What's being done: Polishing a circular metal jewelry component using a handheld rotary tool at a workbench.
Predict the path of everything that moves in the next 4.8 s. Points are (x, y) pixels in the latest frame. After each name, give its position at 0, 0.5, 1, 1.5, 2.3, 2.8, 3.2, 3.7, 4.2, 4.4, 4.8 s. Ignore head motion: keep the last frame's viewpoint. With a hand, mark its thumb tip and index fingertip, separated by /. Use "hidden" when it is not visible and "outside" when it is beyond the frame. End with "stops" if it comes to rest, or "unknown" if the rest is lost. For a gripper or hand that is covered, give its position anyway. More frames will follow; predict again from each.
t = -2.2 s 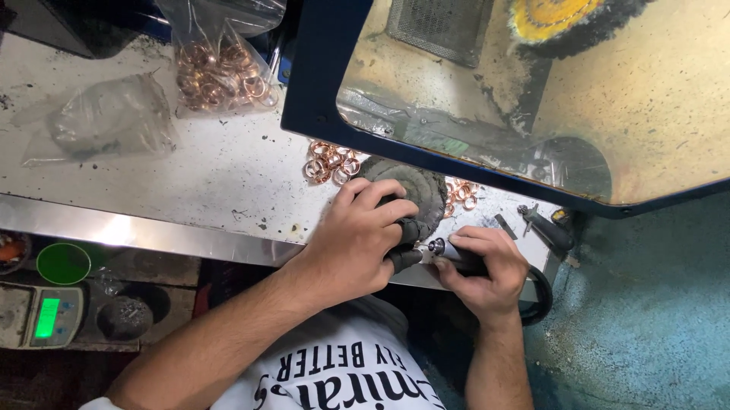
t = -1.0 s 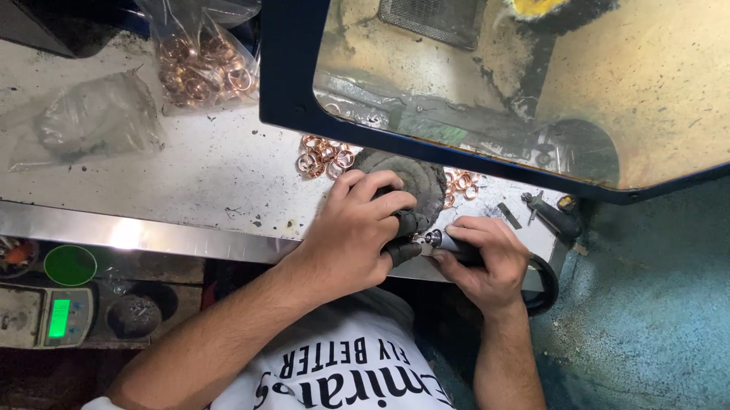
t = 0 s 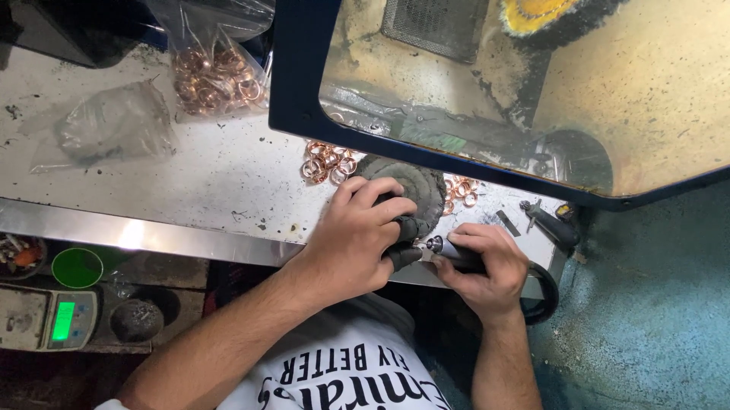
grey rotary tool handpiece with black hose: (461, 253) (462, 254) (460, 252) (518, 264) (519, 250) (523, 250) (521, 251) (524, 256) (525, 253) (541, 235) (513, 196)
left hand: (377, 247)/(393, 240) (377, 247)/(394, 240) (376, 249)/(391, 241) (376, 249)/(393, 238) (398, 249)/(396, 232) (352, 180)/(295, 163) (270, 216)/(269, 177) (333, 172)/(287, 155) (350, 264)/(348, 241) (372, 259)/(371, 247) (366, 258)/(360, 248)
right hand: (432, 250)/(450, 238) (434, 248)/(452, 239) (432, 248)/(451, 238) (507, 245)/(523, 253) (498, 241)/(526, 239) (505, 243)/(528, 239) (505, 242)/(528, 238) (507, 242)/(529, 243) (505, 240)/(530, 241) (503, 226)/(545, 212) (478, 182)/(499, 154)

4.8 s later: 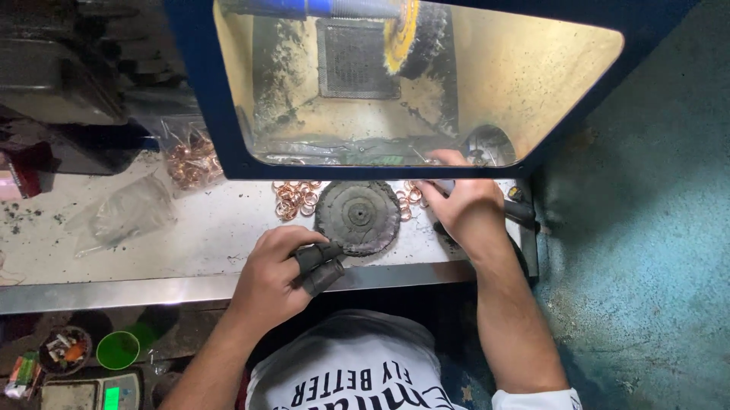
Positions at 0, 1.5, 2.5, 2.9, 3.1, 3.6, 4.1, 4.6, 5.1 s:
grey rotary tool handpiece with black hose: (452, 188) (422, 229) (434, 200) (432, 199) (434, 198) (437, 243) (424, 245) stops
left hand: (334, 265)/(328, 258) (359, 251)/(360, 246) (379, 253)/(364, 244) (366, 253)/(360, 245) (362, 253)/(360, 245) (358, 251)/(358, 246) (351, 250)/(356, 247) (351, 253)/(356, 249) (350, 256)/(355, 250)
right hand: (420, 184)/(430, 158) (384, 249)/(406, 205) (417, 200)/(431, 183) (417, 200)/(430, 182) (422, 201)/(435, 185) (407, 248)/(427, 228) (398, 247)/(408, 229) stops

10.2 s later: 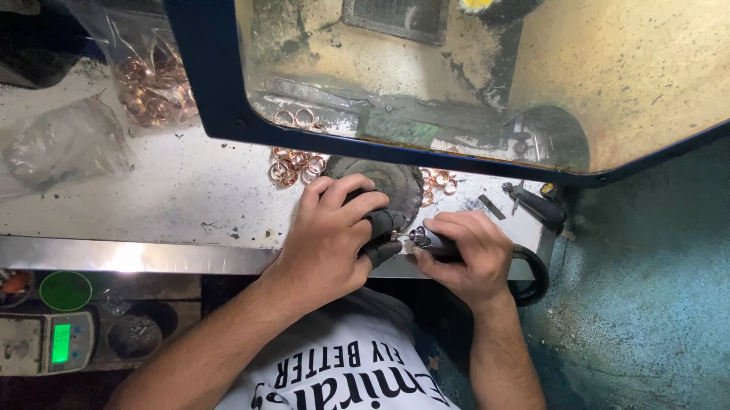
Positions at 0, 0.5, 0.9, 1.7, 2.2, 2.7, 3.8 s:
grey rotary tool handpiece with black hose: (441, 245) (439, 245) (442, 248) (493, 238) (493, 237) (497, 240) (446, 297)
copper ring: (395, 235) (395, 234) (396, 237) (397, 235) (364, 217) hidden hidden
left hand: (355, 242)/(371, 235) (358, 241)/(371, 235) (359, 241)/(372, 236) (368, 239)/(366, 232) (342, 233)/(335, 221) (307, 205)/(277, 172) (355, 323)/(372, 309)
right hand: (412, 241)/(427, 222) (410, 240)/(425, 221) (413, 241)/(426, 225) (469, 224)/(498, 218) (469, 225)/(497, 217) (473, 226)/(499, 219) (416, 312)/(406, 280)

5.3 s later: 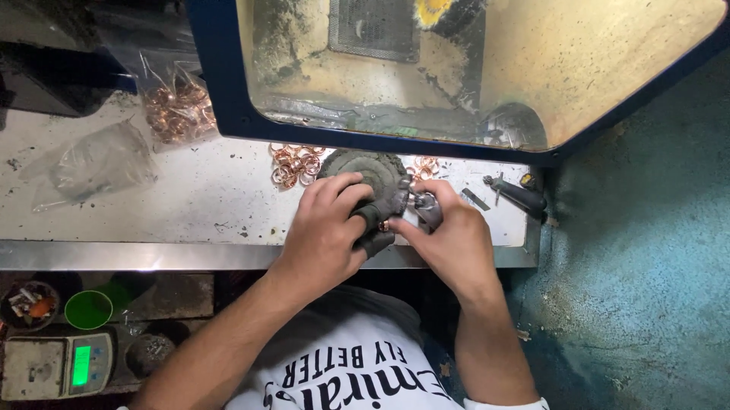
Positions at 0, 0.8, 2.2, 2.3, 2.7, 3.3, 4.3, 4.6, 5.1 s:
grey rotary tool handpiece with black hose: (429, 211) (428, 211) (448, 201) (449, 196) (441, 181) (450, 216) (427, 231) stops
right hand: (391, 230)/(414, 194) (388, 227)/(413, 197) (431, 195)/(459, 185) (431, 188)/(457, 176) (425, 176)/(452, 169) (429, 212)/(451, 201) (402, 228)/(416, 215) stops

